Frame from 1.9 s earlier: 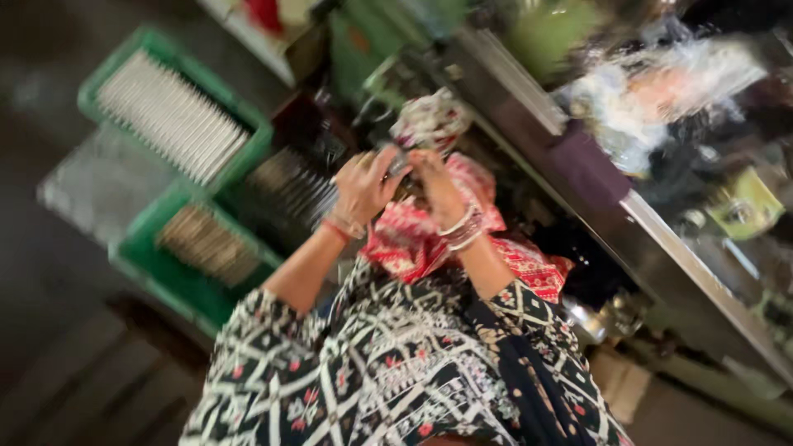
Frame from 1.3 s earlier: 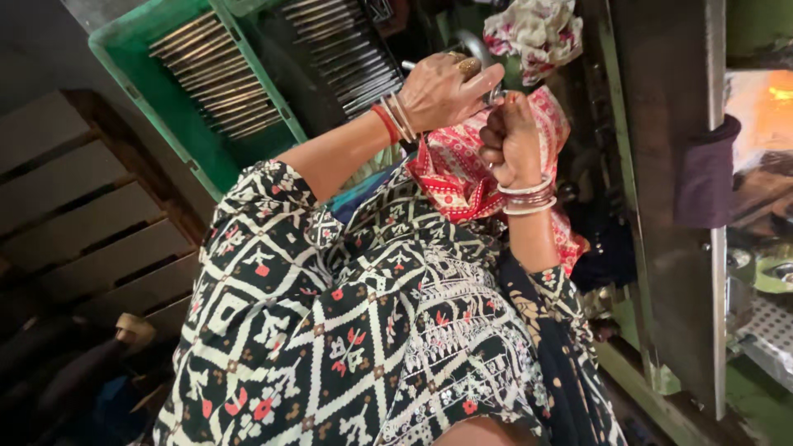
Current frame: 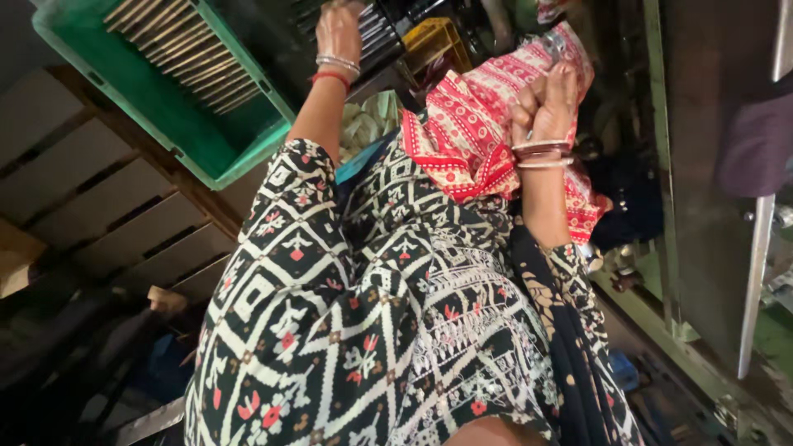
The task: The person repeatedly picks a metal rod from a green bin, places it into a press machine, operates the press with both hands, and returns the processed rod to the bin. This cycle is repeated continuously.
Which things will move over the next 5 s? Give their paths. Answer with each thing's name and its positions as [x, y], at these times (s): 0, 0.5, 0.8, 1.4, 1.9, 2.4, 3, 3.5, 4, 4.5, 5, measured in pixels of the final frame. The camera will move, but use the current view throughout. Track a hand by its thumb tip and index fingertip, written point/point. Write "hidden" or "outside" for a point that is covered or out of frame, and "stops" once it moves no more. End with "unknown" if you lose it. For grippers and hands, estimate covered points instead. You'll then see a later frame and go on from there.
steel rod: hidden hidden hidden hidden [523, 48] [574, 104] [568, 133] [632, 155] outside outside outside
small metal clamp collar: [554, 46] [561, 44] [550, 48] [539, 32] [530, 18] [581, 84] [586, 112] [593, 145] outside outside outside
right hand: [562, 66]/[559, 77] [567, 70]/[563, 69] [556, 70]/[559, 62] [493, 34]/[482, 41] [520, 29]/[507, 35] [579, 91]/[566, 90] [524, 136]/[494, 169] [566, 188]/[560, 181] outside outside outside

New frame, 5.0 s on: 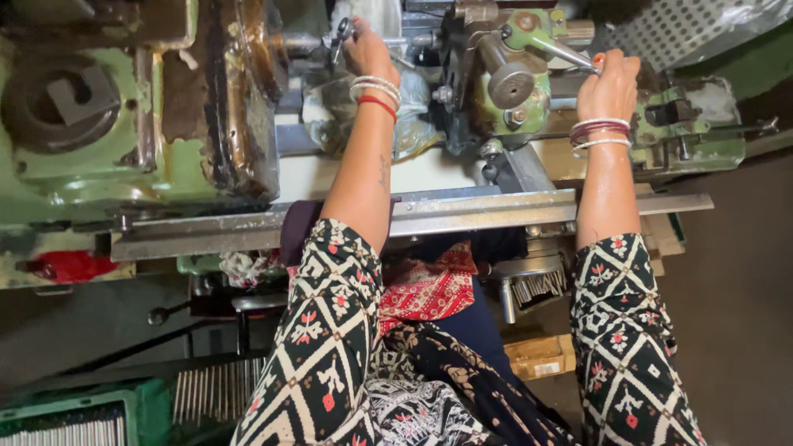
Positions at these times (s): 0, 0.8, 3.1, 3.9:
steel rod: [384, 51] [383, 46] [375, 44] [370, 44]
steel rod: [382, 41] [376, 39] [375, 66] hidden
steel lever with black knob: [565, 53] [570, 51] [584, 59] [584, 57]
left hand: outside/[360, 14] outside/[352, 7] [334, 14]/[344, 13] [350, 85]/[322, 64]
right hand: [598, 71]/[601, 57] [603, 73]/[607, 56] [644, 105]/[644, 63] [603, 227]/[612, 212]

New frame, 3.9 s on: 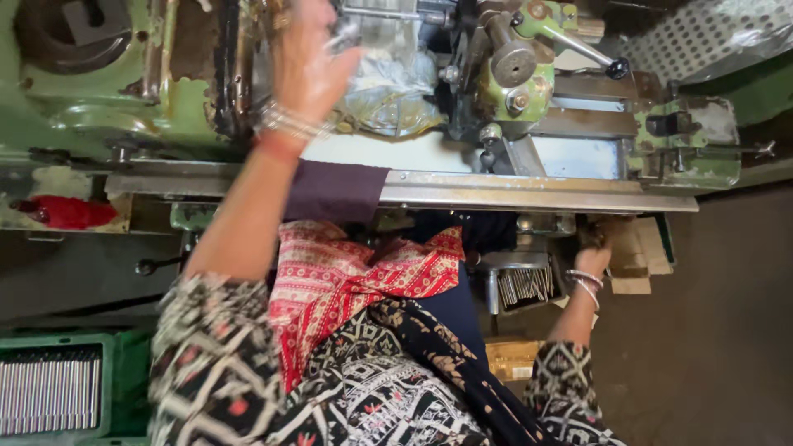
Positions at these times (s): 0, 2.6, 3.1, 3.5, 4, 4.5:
small metal clamp collar: hidden [314, 221] [309, 225] [328, 220] [314, 228] [292, 240]
right hand: [591, 231]/[602, 217] [329, 228]/[326, 234] [323, 232]/[323, 238] [339, 223]/[343, 232] [328, 231]/[326, 236] [314, 247]/[323, 256]

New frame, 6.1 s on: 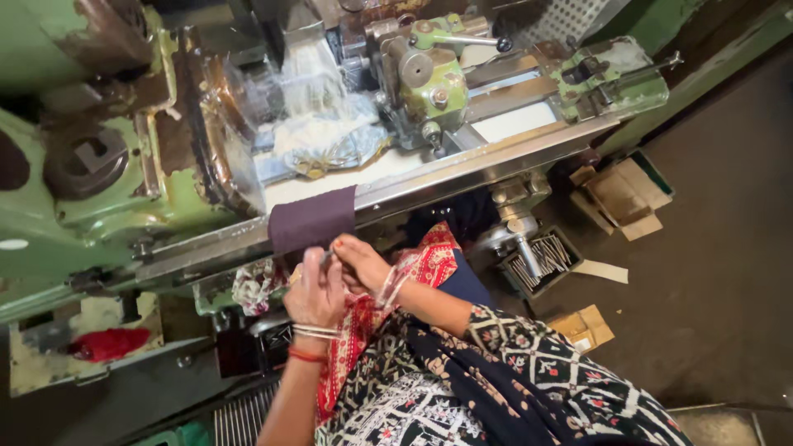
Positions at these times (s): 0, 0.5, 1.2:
steel rod: [313, 310] [314, 301] [289, 81]
small metal clamp collar: [326, 259] [294, 179] [239, 39]
left hand: [331, 264]/[319, 256] [377, 296]/[363, 306] [268, 9]/[280, 40]
right hand: [336, 248]/[337, 256] [370, 298]/[383, 320] [489, 76]/[493, 80]

